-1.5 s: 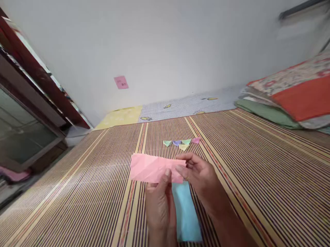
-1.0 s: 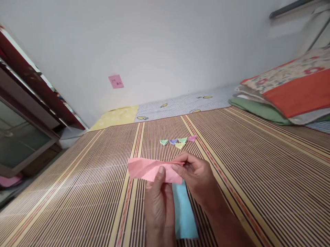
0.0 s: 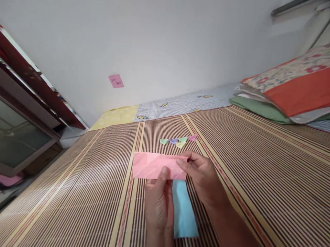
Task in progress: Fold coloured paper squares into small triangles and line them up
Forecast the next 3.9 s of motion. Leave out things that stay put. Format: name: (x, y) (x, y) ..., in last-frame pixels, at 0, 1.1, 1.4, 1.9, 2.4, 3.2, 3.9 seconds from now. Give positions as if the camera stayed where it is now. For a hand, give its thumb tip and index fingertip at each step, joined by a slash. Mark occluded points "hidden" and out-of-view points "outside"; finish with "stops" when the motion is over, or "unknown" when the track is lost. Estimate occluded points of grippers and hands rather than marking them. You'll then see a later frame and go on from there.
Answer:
pink paper square: (160, 166) (166, 159) (159, 164) (155, 170) (150, 171) (156, 167) (157, 166)
left hand: (167, 165)/(164, 157) (175, 168)/(171, 169) (174, 169)/(169, 171) (160, 165)/(151, 155) (154, 165)/(146, 158) (164, 170)/(164, 169) (167, 170)/(164, 166)
right hand: (175, 160)/(177, 160) (183, 154)/(183, 154) (176, 159)/(176, 159) (172, 164)/(174, 159) (181, 167)/(168, 160) (175, 164)/(177, 174) (177, 163)/(180, 173)

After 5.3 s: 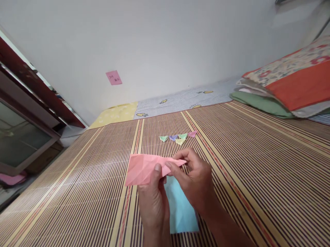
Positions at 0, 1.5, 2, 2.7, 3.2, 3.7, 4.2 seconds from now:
left hand: (161, 164)/(157, 163) (160, 165)/(156, 163) (158, 165)/(156, 167) (157, 166)/(154, 159) (153, 165)/(152, 155) (157, 165)/(147, 155) (157, 164)/(158, 155)
right hand: (171, 161)/(175, 164) (170, 164)/(163, 164) (167, 168)/(165, 175) (169, 160)/(171, 167) (168, 164)/(168, 165) (170, 157)/(173, 165) (175, 156)/(176, 162)

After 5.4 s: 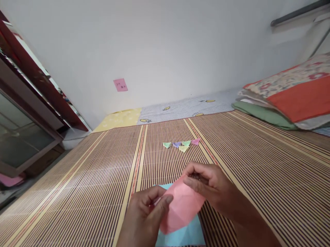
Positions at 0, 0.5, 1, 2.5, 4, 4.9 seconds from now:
pink paper square: (181, 204) (170, 182) (167, 184) (164, 185) (185, 201) (187, 203)
left hand: (173, 192)/(169, 217) (162, 177)/(163, 189) (167, 181)/(168, 184) (163, 178)/(170, 174) (180, 187)/(183, 203) (184, 193)/(189, 201)
right hand: (182, 178)/(184, 186) (175, 169)/(181, 175) (173, 178)/(170, 183) (169, 179)/(161, 180) (191, 167)/(187, 174) (186, 180)/(189, 181)

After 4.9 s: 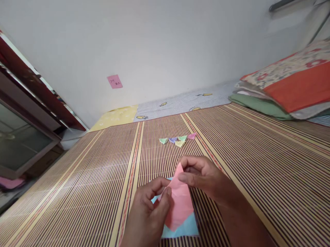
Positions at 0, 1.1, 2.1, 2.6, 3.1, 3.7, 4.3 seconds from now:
pink paper square: (178, 199) (169, 190) (154, 164) (144, 169) (166, 173) (171, 160) (178, 200)
left hand: (176, 188)/(181, 197) (163, 179)/(163, 175) (162, 170)/(158, 168) (156, 169)/(150, 170) (177, 177)/(174, 177) (156, 170)/(163, 184) (179, 180)/(181, 184)
right hand: (177, 177)/(180, 177) (170, 174)/(176, 178) (164, 172)/(169, 178) (185, 156)/(190, 169) (178, 172)/(185, 178) (181, 161)/(188, 170) (182, 175)/(183, 179)

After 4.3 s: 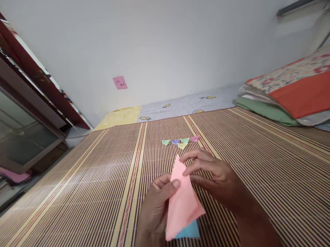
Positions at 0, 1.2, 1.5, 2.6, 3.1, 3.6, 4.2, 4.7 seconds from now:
pink paper square: (181, 200) (156, 166) (160, 164) (162, 166) (163, 166) (168, 168) (158, 167) (174, 176)
left hand: (182, 181)/(184, 186) (156, 170)/(156, 171) (162, 169)/(163, 170) (164, 170)/(160, 162) (167, 170)/(160, 163) (170, 170)/(167, 163) (164, 171)/(162, 169) (175, 176)/(176, 180)
right hand: (186, 176)/(187, 180) (173, 169)/(173, 177) (176, 166)/(175, 174) (174, 168)/(180, 152) (176, 160)/(182, 169) (169, 166)/(176, 175) (160, 183)/(165, 188) (200, 154)/(197, 160)

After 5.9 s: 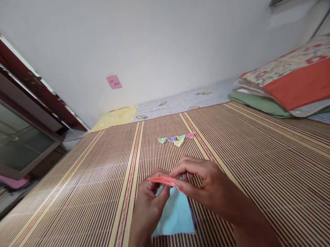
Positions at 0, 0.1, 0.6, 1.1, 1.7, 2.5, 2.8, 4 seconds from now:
pink paper square: (165, 181) (165, 180) (171, 182) (167, 180) (175, 177) (165, 171) (169, 174) (166, 183)
left hand: (175, 181)/(180, 181) (174, 180)/(179, 181) (172, 181)/(178, 181) (169, 183)/(172, 176) (166, 177)/(163, 174) (155, 167)/(166, 179) (154, 166)/(168, 170) (156, 172)/(158, 170)
right hand: (174, 180)/(170, 183) (175, 182)/(169, 182) (175, 181)/(171, 184) (178, 178)/(169, 185) (177, 179)/(176, 186) (167, 168)/(165, 176) (164, 170)/(162, 168) (159, 179)/(150, 168)

